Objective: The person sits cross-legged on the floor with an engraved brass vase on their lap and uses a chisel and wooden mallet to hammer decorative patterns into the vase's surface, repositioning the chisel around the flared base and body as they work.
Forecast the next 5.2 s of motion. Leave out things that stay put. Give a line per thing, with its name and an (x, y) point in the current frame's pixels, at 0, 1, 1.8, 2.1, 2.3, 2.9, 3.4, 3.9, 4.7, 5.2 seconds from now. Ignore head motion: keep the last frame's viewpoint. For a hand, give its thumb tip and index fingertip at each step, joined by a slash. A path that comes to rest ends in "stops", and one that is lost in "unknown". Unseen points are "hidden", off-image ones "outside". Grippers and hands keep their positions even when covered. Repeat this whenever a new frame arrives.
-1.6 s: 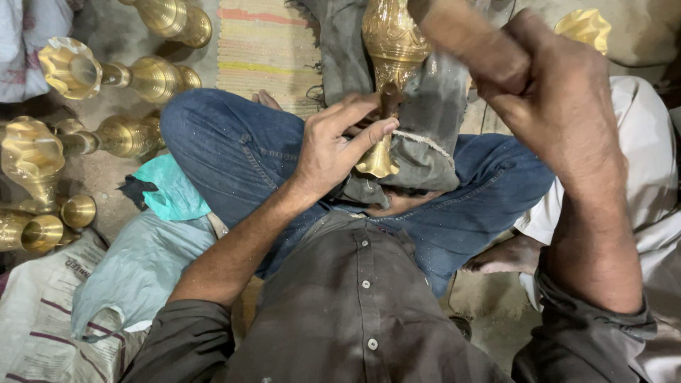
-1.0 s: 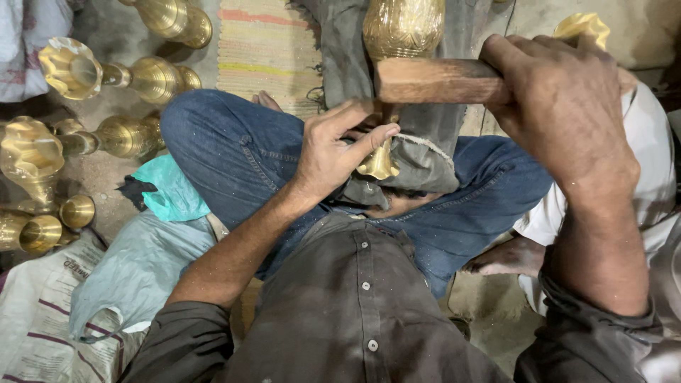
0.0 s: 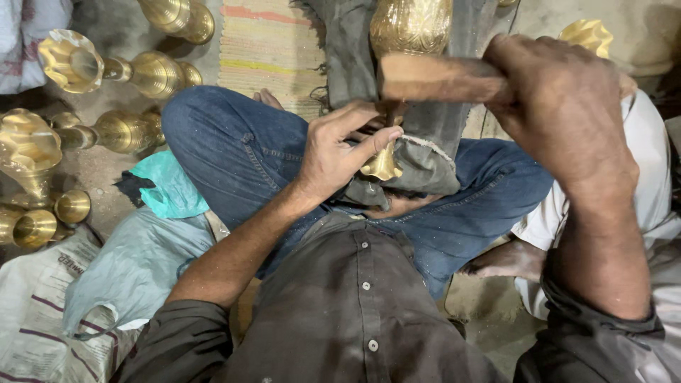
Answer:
wooden mallet stick: (498, 82) (495, 88) (498, 63) (500, 68) (499, 71) (495, 76) (500, 64) (496, 86) (499, 81) (491, 75)
right hand: (485, 92)/(501, 69) (491, 101)/(495, 75) (474, 77)/(493, 41) (493, 76)/(499, 49) (500, 70)/(491, 46) (489, 88)/(490, 54) (476, 89)/(494, 44) (487, 89)/(496, 66) (479, 90)/(495, 63) (472, 87)/(494, 53)

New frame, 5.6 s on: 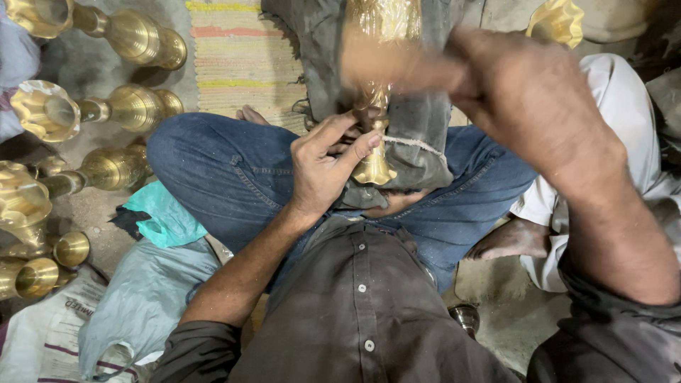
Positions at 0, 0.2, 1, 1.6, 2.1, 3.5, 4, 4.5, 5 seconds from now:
wooden mallet stick: (463, 74) (477, 79) (469, 66) (467, 82) (463, 66) (464, 71) (462, 75) (463, 86) (462, 73)
right hand: (455, 87)/(468, 61) (465, 84)/(474, 62) (451, 90)/(467, 50) (447, 91)/(456, 59) (441, 81)/(463, 50) (450, 91)/(460, 55) (454, 100)/(461, 64) (446, 94)/(458, 67) (442, 99)/(458, 65)

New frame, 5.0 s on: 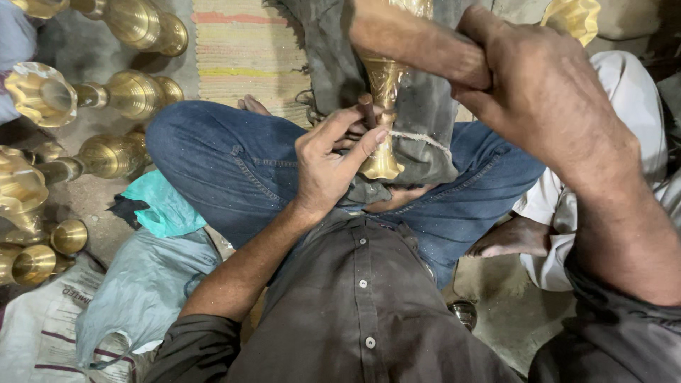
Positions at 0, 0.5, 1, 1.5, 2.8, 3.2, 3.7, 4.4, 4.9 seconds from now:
right hand: (454, 89)/(472, 54) (471, 76)/(478, 46) (468, 67)/(480, 46) (457, 72)/(472, 44) (452, 75)/(464, 40) (463, 80)/(467, 39) (457, 79)/(469, 44) (454, 81)/(465, 37) (458, 75)/(470, 52)

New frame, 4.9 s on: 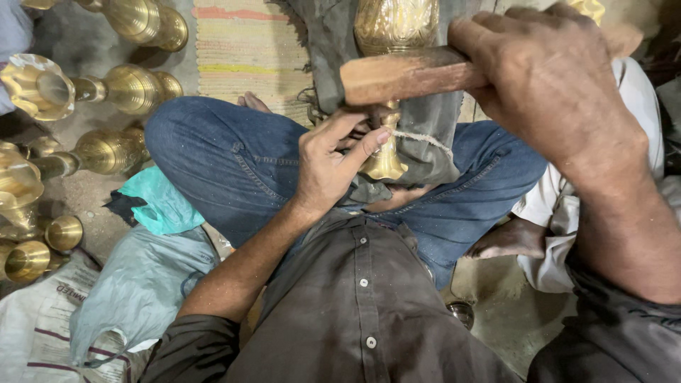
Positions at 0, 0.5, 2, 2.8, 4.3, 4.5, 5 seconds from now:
wooden mallet stick: (484, 65) (479, 59) (416, 183) (502, 88) (496, 65) (495, 62) (404, 188)
small metal chisel: (375, 118) (375, 117) (304, 95) (389, 114) (385, 112) (364, 106) (351, 126)
engraved brass vase: (396, 45) (396, 45) (399, 23) (411, 56) (411, 56) (411, 56) (401, 41)
left hand: (384, 134)/(375, 115) (384, 134)/(374, 114) (316, 102)/(309, 84) (395, 136)/(388, 105) (395, 132)/(384, 106) (380, 123)/(371, 102) (369, 128)/(367, 106)
right hand: (464, 74)/(477, 51) (466, 73)/(476, 44) (407, 182)/(382, 168) (478, 98)/(498, 66) (482, 78)/(501, 50) (491, 77)/(509, 59) (401, 194)/(403, 163)

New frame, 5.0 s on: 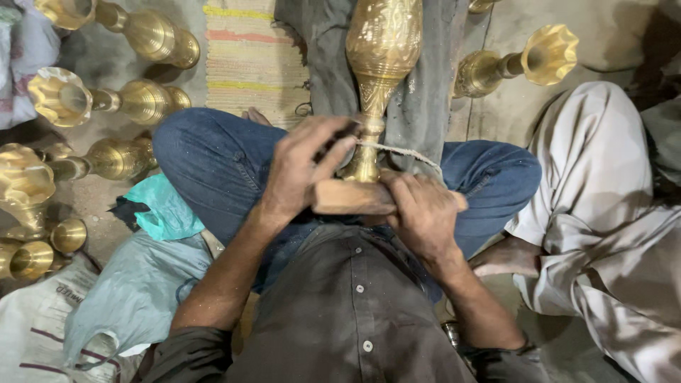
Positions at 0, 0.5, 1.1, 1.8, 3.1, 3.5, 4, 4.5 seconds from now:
wooden mallet stick: (389, 199) (394, 206) (388, 206) (409, 180) (494, 96) (503, 97) (501, 97) (517, 104)
small metal chisel: (338, 138) (324, 149) (313, 163) (320, 125) (361, 153) (360, 155) (370, 142) (366, 150)
engraved brass vase: (381, 64) (379, 77) (378, 80) (391, 67) stops
left hand: (355, 141)/(353, 121) (329, 162)/(327, 144) (318, 165)/(313, 149) (338, 138)/(334, 115) (379, 142)/(365, 128) (383, 145)/(374, 135) (387, 145)/(375, 130) (385, 144)/(370, 141)
right hand: (388, 205)/(388, 175) (389, 205)/(391, 180) (388, 208)/(390, 189) (398, 189)/(414, 170) (499, 102)/(497, 85) (500, 101)/(515, 93) (508, 108)/(524, 97) (508, 109)/(519, 101)

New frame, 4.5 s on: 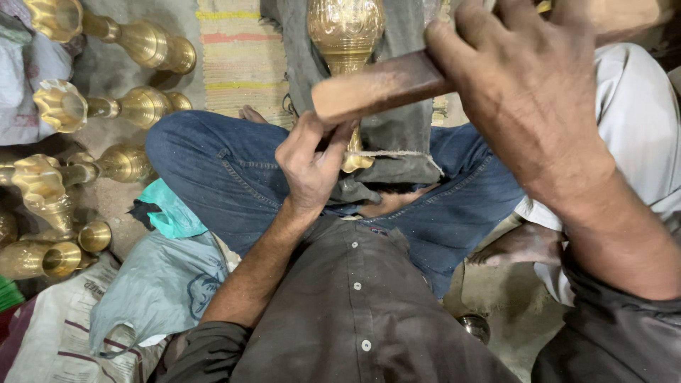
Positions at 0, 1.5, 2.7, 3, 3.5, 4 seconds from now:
wooden mallet stick: (468, 62) (469, 59) (417, 48) (456, 53) (481, 74) (479, 81)
small metal chisel: (331, 130) (333, 117) (323, 111) (328, 121) (349, 112) (367, 115)
left hand: (351, 122)/(334, 120) (351, 119)/(340, 98) (343, 121)/(327, 110) (345, 122)/(328, 116) (360, 122)/(346, 103) (370, 128)/(361, 111)
right hand: (462, 68)/(468, 57) (445, 62)/(464, 40) (431, 52)/(432, 39) (454, 43)/(450, 33) (484, 78)/(485, 61) (476, 92)/(489, 72)

